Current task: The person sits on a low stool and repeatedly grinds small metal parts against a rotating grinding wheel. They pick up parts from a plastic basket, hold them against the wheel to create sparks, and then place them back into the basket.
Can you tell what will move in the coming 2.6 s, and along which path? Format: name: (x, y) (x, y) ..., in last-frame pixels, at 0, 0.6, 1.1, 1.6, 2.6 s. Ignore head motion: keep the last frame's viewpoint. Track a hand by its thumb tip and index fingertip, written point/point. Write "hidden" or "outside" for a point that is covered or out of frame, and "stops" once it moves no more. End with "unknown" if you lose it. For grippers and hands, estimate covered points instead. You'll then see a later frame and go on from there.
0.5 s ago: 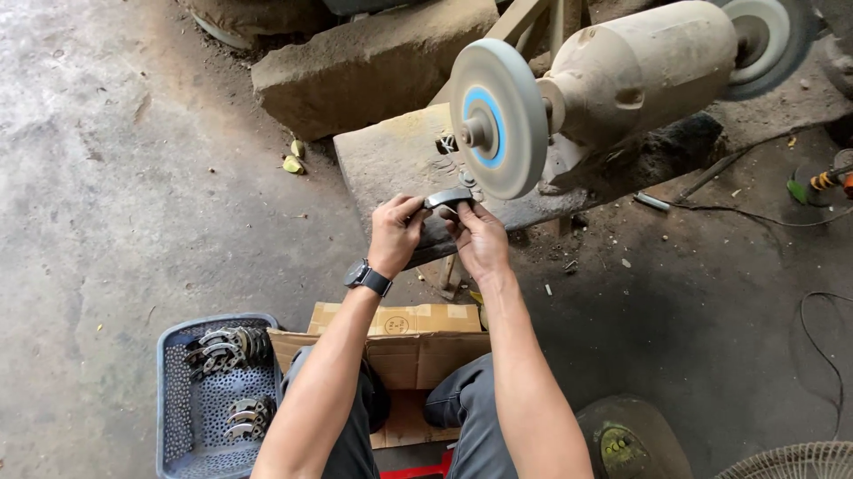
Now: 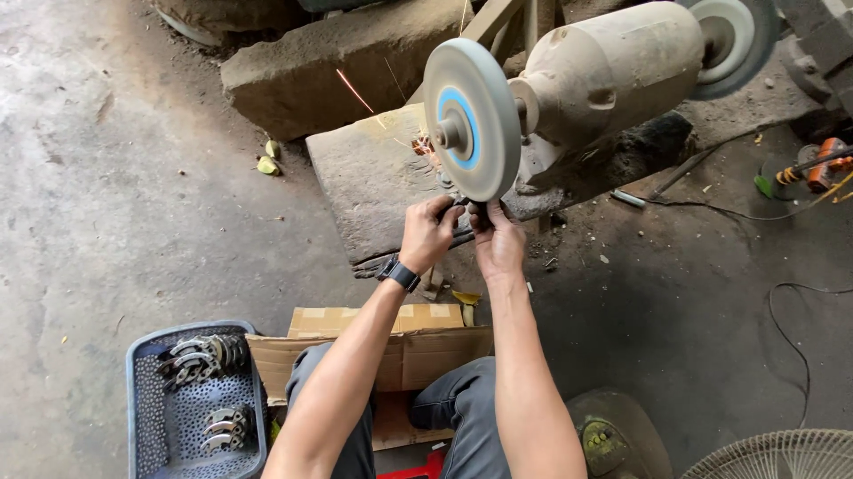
curved metal brake shoe: (472, 206) (467, 201) (445, 201) (486, 207) (474, 203)
left hand: (458, 208)/(454, 209) (457, 210)/(453, 208) (423, 216)/(425, 206) (465, 204)/(464, 206) (438, 211)/(453, 194)
right hand: (497, 200)/(490, 192) (492, 195)/(485, 190) (460, 207)/(453, 202) (501, 208)/(490, 206) (487, 208)/(478, 202)

